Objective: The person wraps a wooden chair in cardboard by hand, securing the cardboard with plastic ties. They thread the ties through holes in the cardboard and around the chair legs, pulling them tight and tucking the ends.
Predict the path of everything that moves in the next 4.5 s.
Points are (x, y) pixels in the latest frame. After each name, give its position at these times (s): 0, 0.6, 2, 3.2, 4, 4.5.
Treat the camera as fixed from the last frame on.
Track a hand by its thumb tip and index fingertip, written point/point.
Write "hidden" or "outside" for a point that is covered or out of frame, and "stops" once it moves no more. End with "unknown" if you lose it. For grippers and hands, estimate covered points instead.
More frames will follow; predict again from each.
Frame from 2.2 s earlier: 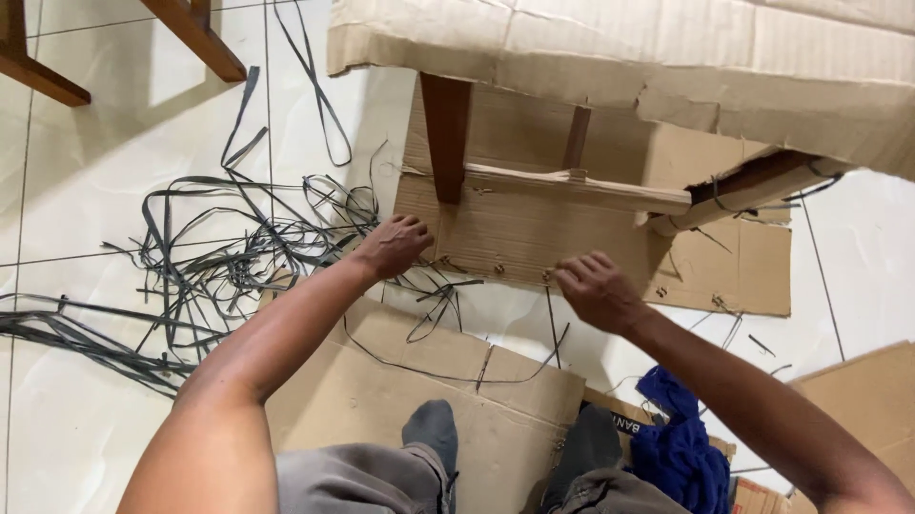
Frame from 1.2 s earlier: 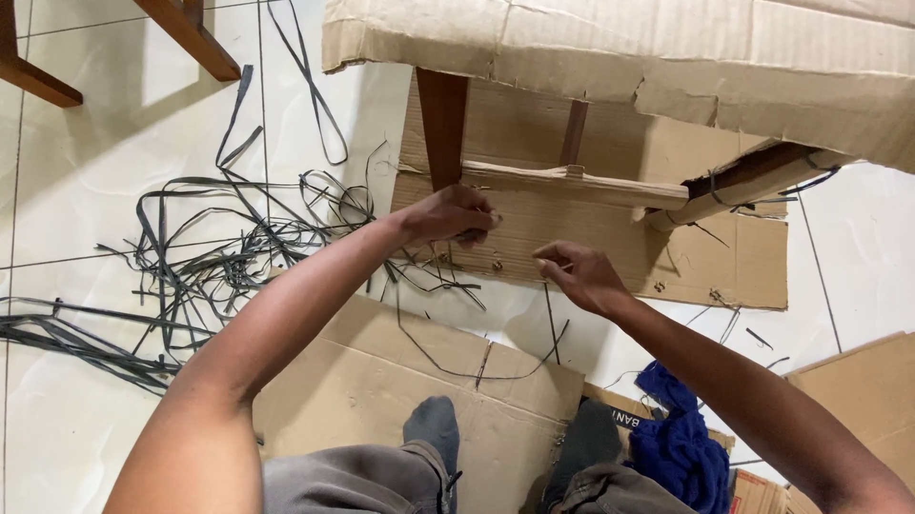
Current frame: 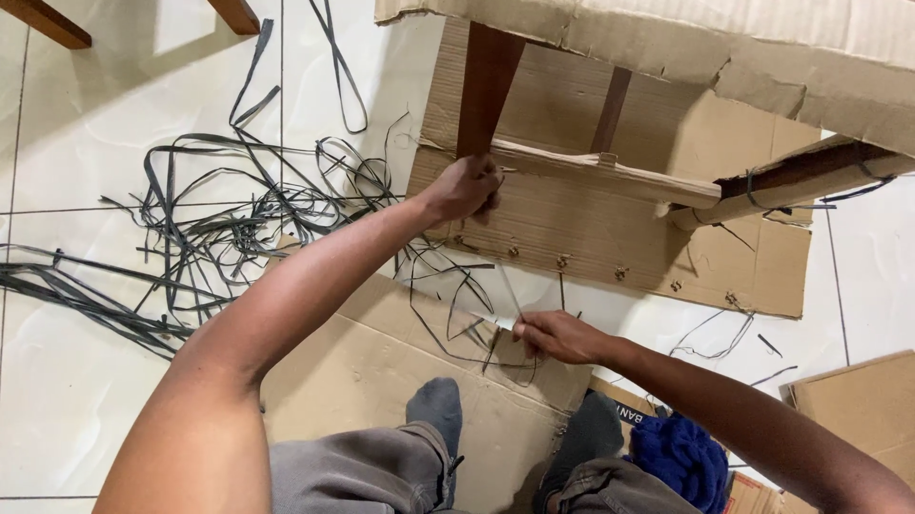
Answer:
short black plastic tie: (510, 297) (518, 340) (542, 233) (643, 203) (643, 197) (648, 191)
left hand: (497, 179)/(498, 183) (454, 284)/(452, 281) (543, 235)/(532, 233) (633, 185)/(647, 172) (643, 187)/(620, 195) (631, 180)/(616, 194)
right hand: (518, 329)/(520, 342) (533, 341)/(525, 347) (554, 233)/(550, 234) (646, 209)/(637, 201) (657, 178)/(662, 195) (661, 189)/(645, 195)

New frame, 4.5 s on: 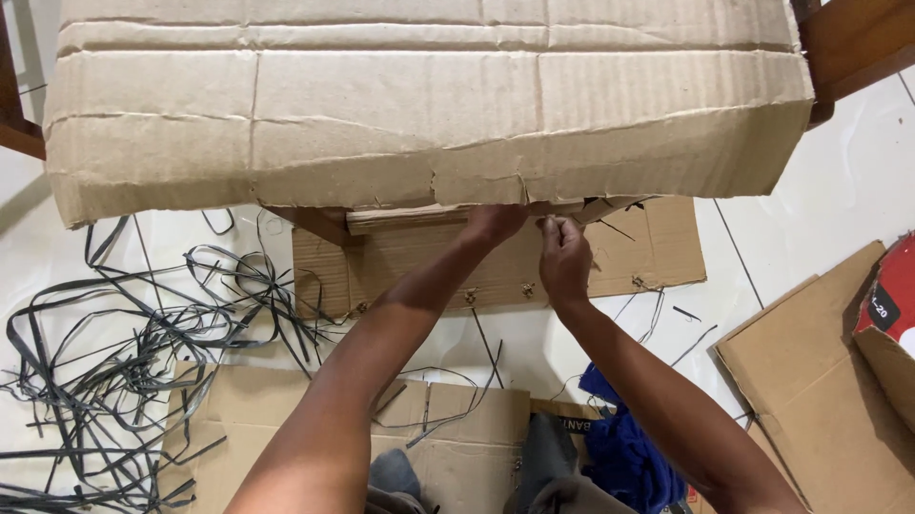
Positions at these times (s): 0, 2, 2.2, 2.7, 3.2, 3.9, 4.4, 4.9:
short black plastic tie: (545, 217) (531, 229) (543, 223) (557, 219) (546, 208) (545, 207) (537, 225) (546, 220)
left hand: (530, 206)/(520, 222) (498, 214)/(510, 200) (521, 212)/(523, 196) (544, 209)/(523, 222) (539, 207)/(537, 202) (531, 212)/(543, 202) (535, 203)/(515, 200) (519, 213)/(542, 200)
right hand: (551, 219)/(539, 226) (536, 234)/(530, 236) (549, 231)/(543, 245) (565, 228)/(567, 248) (553, 215)/(556, 221) (554, 217)/(556, 214) (548, 241)/(545, 240) (560, 222)/(563, 225)

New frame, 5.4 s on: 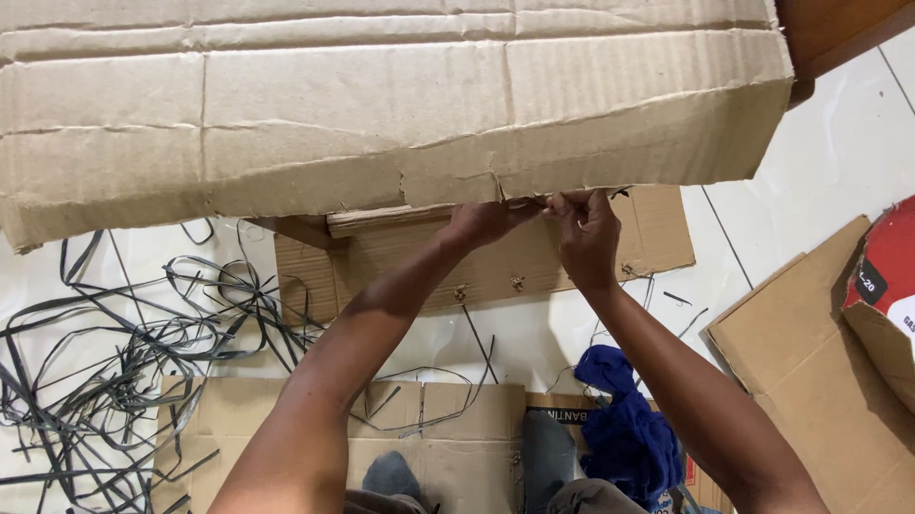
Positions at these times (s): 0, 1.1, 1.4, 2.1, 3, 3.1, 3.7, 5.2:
short black plastic tie: (543, 203) (529, 200) (530, 204) (534, 197) (530, 195) (529, 196) (528, 200) (527, 190)
left hand: (500, 211)/(537, 209) (494, 198)/(528, 186) (497, 195)/(532, 191) (499, 201)/(531, 189) (504, 194)/(528, 188) (501, 199)/(510, 187) (519, 196)/(497, 200) (494, 197)/(519, 186)
right hand: (561, 193)/(563, 199) (533, 207)/(537, 208) (530, 206)/(532, 207) (536, 201)/(540, 199) (538, 204)/(539, 203) (539, 208)/(541, 207) (536, 218)/(536, 221) (530, 187)/(529, 192)

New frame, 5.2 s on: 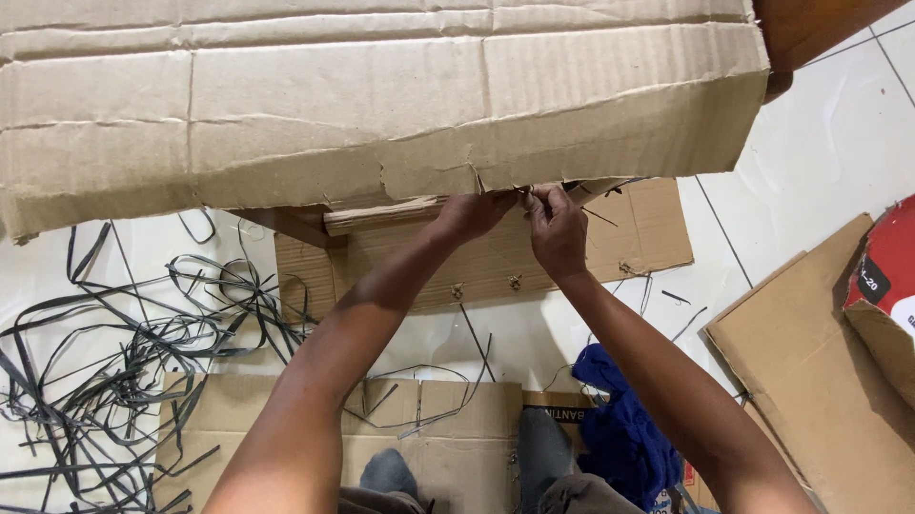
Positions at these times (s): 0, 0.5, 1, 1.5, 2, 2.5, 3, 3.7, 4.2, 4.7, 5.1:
short black plastic tie: (525, 196) (525, 195) (519, 195) (521, 192) (521, 192) (525, 197) (525, 200) (523, 234) stops
left hand: (493, 202)/(518, 191) (500, 202)/(522, 195) (486, 198)/(504, 183) (486, 203)/(500, 196) (483, 200)/(505, 195) (482, 201)/(504, 196) (509, 204)/(506, 206) (494, 204)/(510, 184) (385, 279)/(396, 276) (332, 323)/(339, 317) (340, 350)/(359, 324)
right hand: (527, 193)/(527, 198) (527, 196)/(538, 198) (528, 200)/(525, 197) (529, 202)/(523, 197) (529, 195)/(526, 194) (533, 208)/(532, 210) (534, 219)/(535, 222) (527, 284)/(525, 280) (493, 310)/(504, 312) (472, 297)/(467, 295) (439, 345)/(446, 337)

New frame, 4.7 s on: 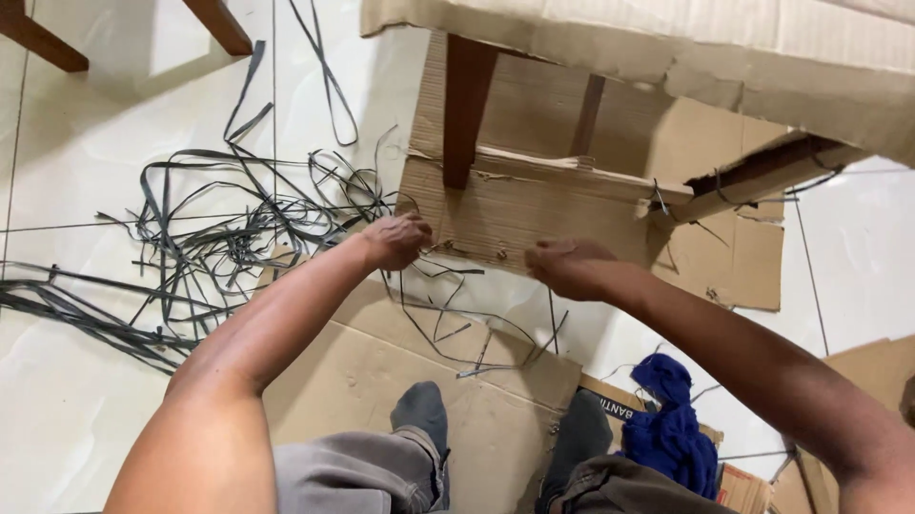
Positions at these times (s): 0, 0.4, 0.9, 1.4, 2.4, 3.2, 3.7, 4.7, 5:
short black plastic tie: hidden (430, 262) (465, 217) (536, 209) (546, 231) (578, 225) (572, 205) stops
left hand: (417, 254)/(424, 251) (416, 281)/(437, 264) (457, 233)/(463, 227) (526, 213)/(532, 197) (528, 221)/(532, 213) (557, 171)/(556, 166) (564, 177)/(564, 170) (574, 162)/(544, 184) (553, 172)/(550, 173)
right hand: (561, 259)/(554, 258) (527, 288)/(533, 285) (535, 300)/(535, 297) (523, 235)/(516, 212) (554, 233)/(552, 240) (580, 235)/(580, 240) (574, 202)/(566, 200) (569, 193)/(579, 196) (569, 194)/(576, 197)

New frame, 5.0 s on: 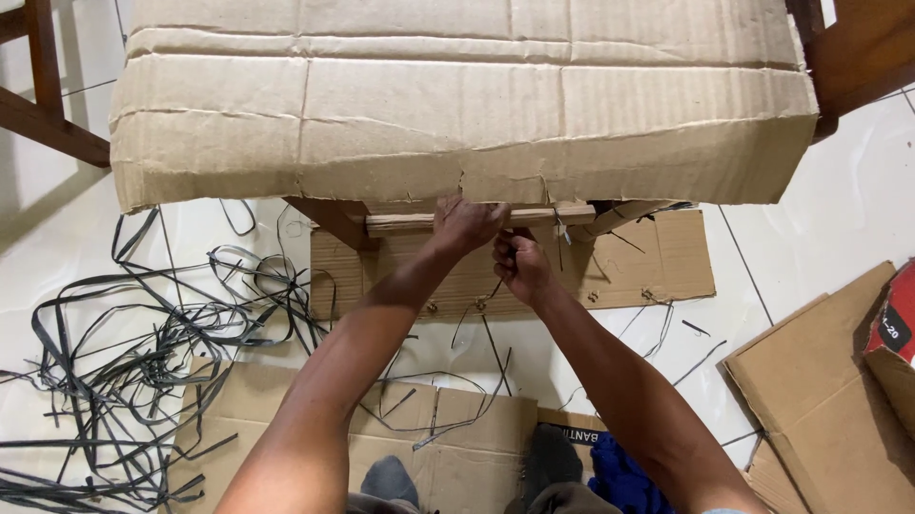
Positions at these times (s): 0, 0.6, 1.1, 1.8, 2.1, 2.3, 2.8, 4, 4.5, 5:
short black plastic tie: (506, 251) (507, 252) (508, 252) (509, 253) (499, 238) (499, 238) (515, 214) (499, 232) (499, 232) (502, 248)
left hand: (483, 216)/(482, 216) (495, 217)/(490, 220) (498, 209)/(486, 220) (485, 215)/(479, 226) (492, 214)/(486, 212) (493, 200)/(476, 212) (494, 220)/(499, 212) (504, 209)/(484, 221) (489, 210)/(488, 212) (502, 209)/(507, 199)
right hand: (503, 236)/(511, 238) (504, 238)/(511, 240) (504, 237)/(511, 239) (508, 242)/(510, 240) (503, 243)/(496, 244) (502, 241)/(491, 246) (520, 205)/(529, 219) (500, 249)/(492, 232) (504, 248)/(495, 244) (502, 247)/(501, 242)

